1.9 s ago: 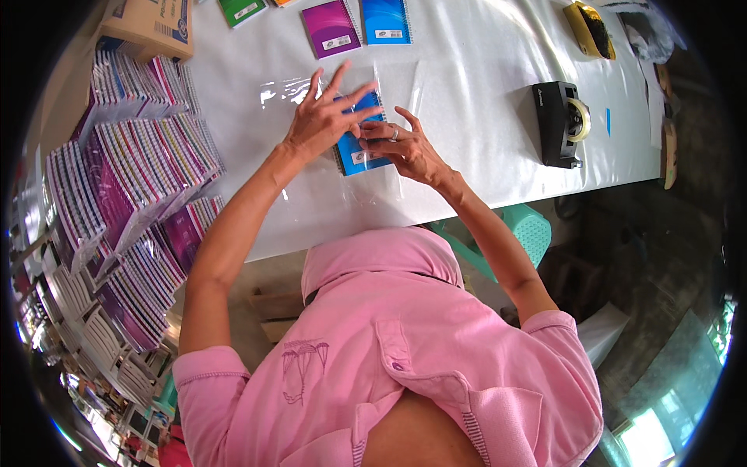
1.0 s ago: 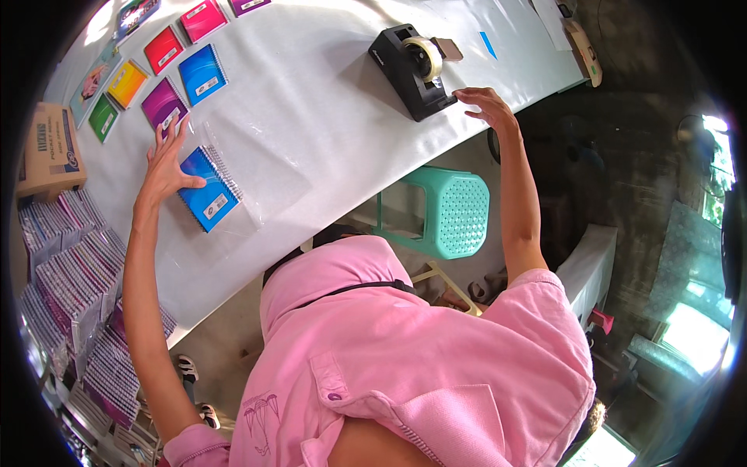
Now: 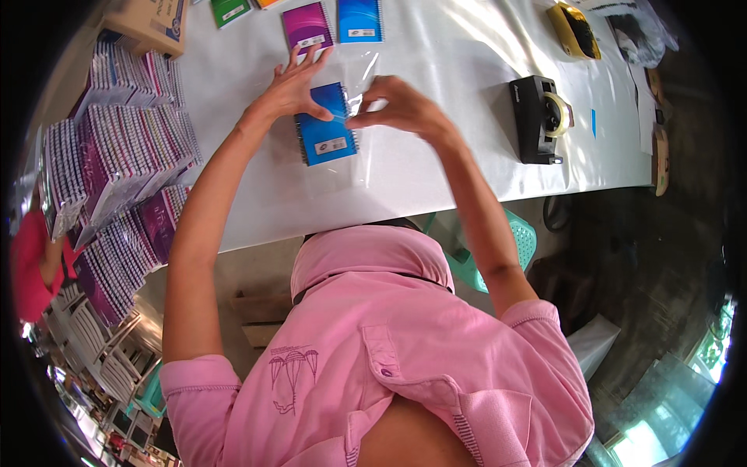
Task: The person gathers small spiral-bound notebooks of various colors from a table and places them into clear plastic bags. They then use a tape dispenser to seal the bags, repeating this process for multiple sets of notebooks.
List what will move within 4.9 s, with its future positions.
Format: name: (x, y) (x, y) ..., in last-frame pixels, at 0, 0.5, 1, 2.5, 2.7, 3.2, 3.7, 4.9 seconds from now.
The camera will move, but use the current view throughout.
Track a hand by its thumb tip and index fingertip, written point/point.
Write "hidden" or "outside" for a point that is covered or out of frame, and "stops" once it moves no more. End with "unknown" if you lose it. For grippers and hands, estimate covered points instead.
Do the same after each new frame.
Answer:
clear plastic wrapper: (335, 131) (342, 130) (330, 134) (332, 112) (332, 109) (336, 120) (343, 128) (337, 124)
left hand: (322, 122)/(328, 50) (330, 125)/(333, 53) (300, 129)/(286, 108) (318, 123)/(323, 104) (319, 106)/(318, 82) (314, 138)/(323, 102) (300, 143)/(330, 98) (311, 141)/(332, 102)
right hand: (358, 127)/(371, 117) (331, 138)/(353, 120) (425, 111)/(422, 109) (343, 119)/(349, 104) (340, 104)/(345, 88) (341, 108)/(334, 103) (563, 157)/(563, 157) (447, 111)/(441, 115)

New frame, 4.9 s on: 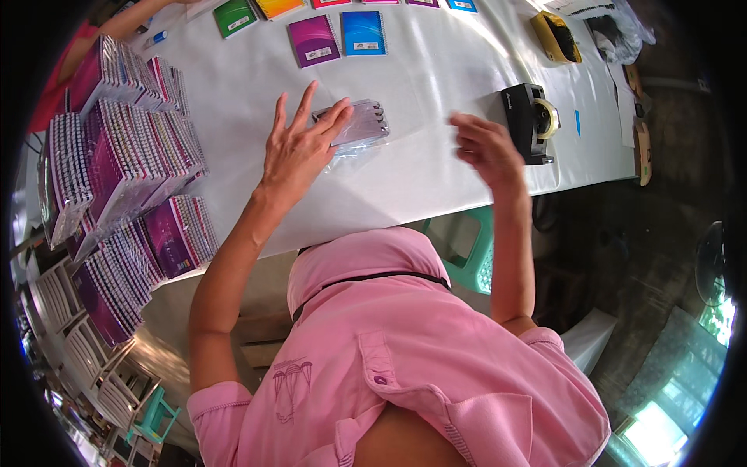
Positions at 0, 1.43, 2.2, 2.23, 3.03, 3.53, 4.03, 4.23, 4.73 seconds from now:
clear plastic wrapper: (355, 131) (378, 118) (348, 105) (345, 106) (352, 113) stops
left hand: (327, 148)/(350, 109) (342, 150)/(326, 74) (323, 103)/(309, 68) (321, 105)/(304, 70) (335, 145)/(343, 127) (334, 141)/(337, 108) (336, 160)/(331, 119) (341, 155)/(342, 116) (336, 130)/(345, 114)
right hand: (458, 118)/(451, 122) (367, 147)/(350, 120) (397, 121)/(402, 116) (400, 121)/(402, 112) (361, 147)/(364, 126) (366, 145)/(366, 114) (366, 161)/(357, 122) (363, 158)/(353, 125) (353, 134)/(358, 118)

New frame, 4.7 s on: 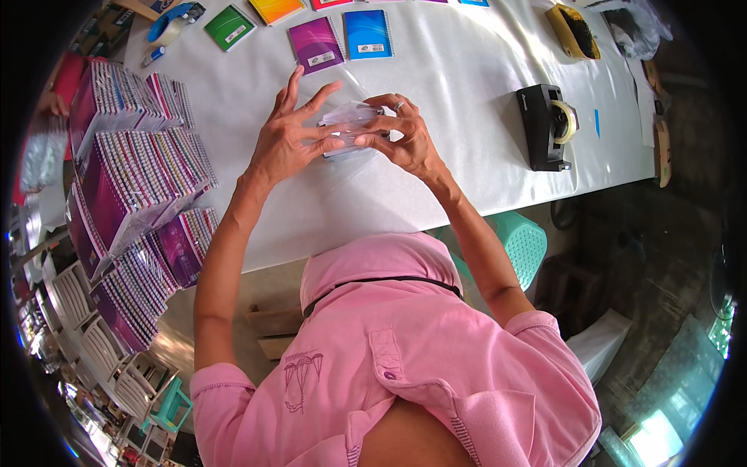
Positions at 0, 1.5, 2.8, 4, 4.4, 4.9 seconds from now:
plastic-wrapped notebook bundle with blue and purple covers: (350, 131) (352, 139) (360, 138) (266, 237) (188, 260) (188, 260)
clear plastic wrapper: (350, 126) (354, 143) (360, 141) (266, 237) (188, 260) (188, 260)
left hand: (338, 144)/(346, 127) (315, 157)/(352, 123) (336, 161)/(360, 124) (364, 158)/(358, 130) (369, 161)/(362, 134) (353, 161)/(357, 132)
right hand: (356, 148)/(360, 130) (567, 154)/(565, 153) (358, 161)/(361, 177) (279, 257)/(278, 213) (217, 239)/(210, 215) (411, 146)/(411, 123)

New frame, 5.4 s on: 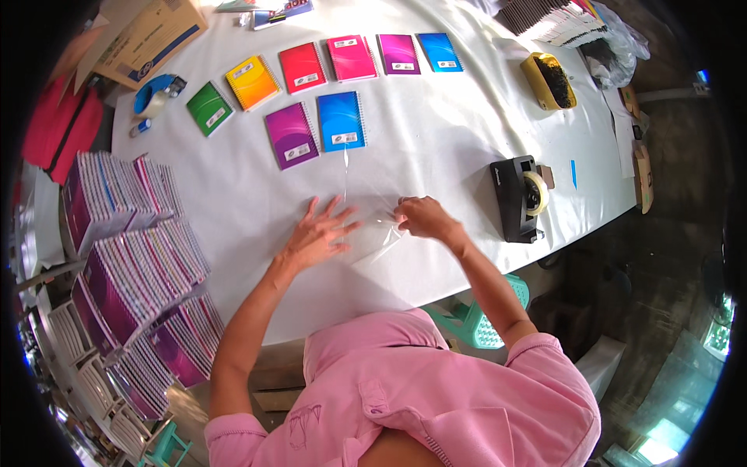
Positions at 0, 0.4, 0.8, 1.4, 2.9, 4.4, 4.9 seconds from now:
clear plastic wrapper: (369, 231) (369, 213) (363, 228) stops
magenta-purple spiral notebook: (399, 54) (399, 54) (364, 95) (325, 191) (308, 193) (261, 164) (224, 157)
dark purple spiral notebook: (292, 135) (292, 135) (292, 135) (292, 135) (292, 135) (294, 172) (253, 146)
pink spiral notebook: (351, 58) (351, 58) (351, 58) (351, 58) (371, 220) (309, 195) (281, 157)
yellow spiral notebook: (253, 82) (253, 82) (253, 82) (253, 82) (253, 82) (253, 82) (260, 67)
left hand: (343, 250)/(361, 227) (349, 247)/(370, 230) (356, 250)/(379, 227) (321, 179)/(331, 175) (298, 176)/(309, 175) (257, 175)/(275, 158) (233, 155)/(239, 139)
right hand: (404, 221)/(399, 216) (405, 70)/(429, 64) (398, 79)/(390, 72) (349, 80)/(359, 75) (381, 217)/(366, 198) (239, 101)/(252, 85) (264, 46)/(258, 47)

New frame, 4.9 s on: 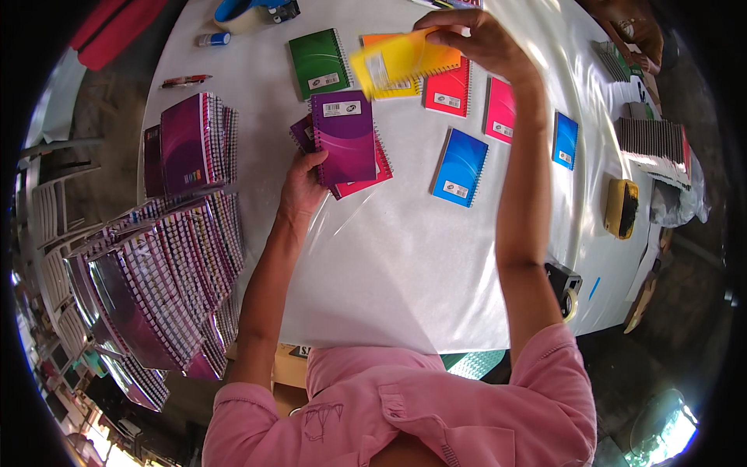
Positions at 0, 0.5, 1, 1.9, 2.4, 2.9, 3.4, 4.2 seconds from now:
magenta-purple spiral notebook: (303, 134) (333, 142) (336, 150) (347, 151) (336, 142) (306, 133) (317, 142) (296, 143)
dark purple spiral notebook: (344, 138) (371, 150) (375, 154) (396, 130) (379, 108) (341, 93) (344, 100) (333, 104)
pink spiral notebook: (376, 173) (404, 177) (402, 192) (410, 218) (369, 210) (349, 196) (366, 192) hidden
yellow spiral notebook: (406, 60) (385, 217) (382, 257) (389, 178) (415, 166) (387, 179) hidden hidden
blue spiral notebook: (460, 167) (460, 167) (460, 167) (469, 180) (379, 160) (343, 155) (346, 142) (322, 153)
red spiral notebook: (447, 86) (447, 86) (447, 86) (447, 86) (454, 82) (384, 132) (389, 146) (367, 155)
yellow spiral notebook: (394, 86) (394, 86) (394, 86) (394, 86) (394, 86) (394, 86) (408, 87) (436, 60)
left hand: (325, 148)/(334, 124) (348, 159)/(361, 146) (363, 171)/(366, 143) (346, 158)/(373, 152) (355, 170)/(363, 142) (328, 156)/(337, 129) (348, 152)/(346, 128) (316, 162)/(332, 137)
right hand: (429, 41)/(418, 35) (462, 81)/(485, 84) (407, 246)/(416, 241) (473, 173)/(469, 150) (455, 74)/(473, 74) (385, 80)/(425, 70) (408, 107)/(423, 120) (433, 56)/(417, 39)

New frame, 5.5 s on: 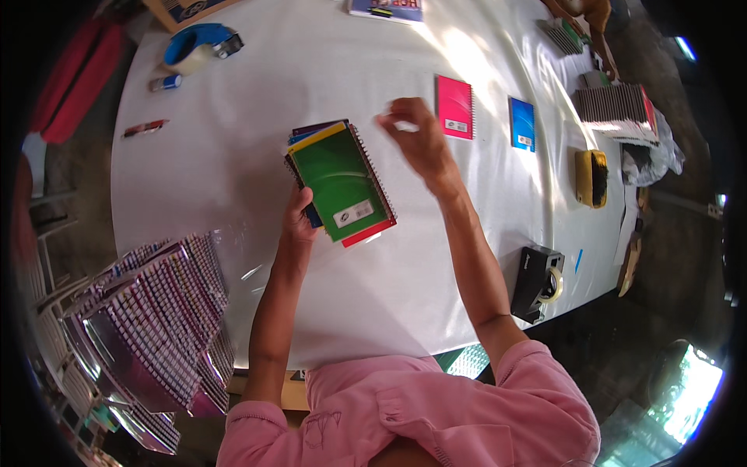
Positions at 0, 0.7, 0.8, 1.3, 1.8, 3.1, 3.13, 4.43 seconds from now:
clear plastic wrapper: (298, 269) (298, 269) (298, 269) (298, 269) (298, 269) (322, 238) (329, 238) (383, 308)
dark purple spiral notebook: (317, 126) (373, 146) (382, 157) (388, 151) (432, 193) hidden hidden hidden
blue spiral notebook: (301, 138) (354, 152) (363, 160) (370, 154) (431, 206) hidden hidden hidden
red spiral notebook: (368, 235) (405, 254) (418, 266) (401, 265) hidden hidden hidden hidden
yellow spiral notebook: (317, 135) (384, 157) (389, 166) (397, 161) (446, 222) hidden hidden hidden
green spiral notebook: (343, 182) (400, 217) (411, 249) (418, 240) hidden hidden hidden hidden
pink spiral notebook: (455, 107) (376, 208) (402, 217) (409, 216) (402, 297) hidden hidden hidden
blue spiral notebook: (522, 124) (522, 124) (522, 124) (530, 141) (442, 260) (455, 304) (457, 309) (482, 344)
left hand: (308, 191)/(323, 163) (328, 200)/(361, 188) (337, 210)/(366, 193) (353, 207)/(368, 185) (413, 278)/(404, 197) (319, 243)/(314, 218) (323, 247)/(319, 222) (389, 314)/(401, 289)
right hand: (398, 111)/(416, 100) (454, 114)/(444, 77) (502, 111)/(516, 96) (514, 135)/(528, 139) (421, 266)/(417, 218) (453, 287)/(452, 243) (458, 292)/(454, 248) (479, 319)/(473, 302)

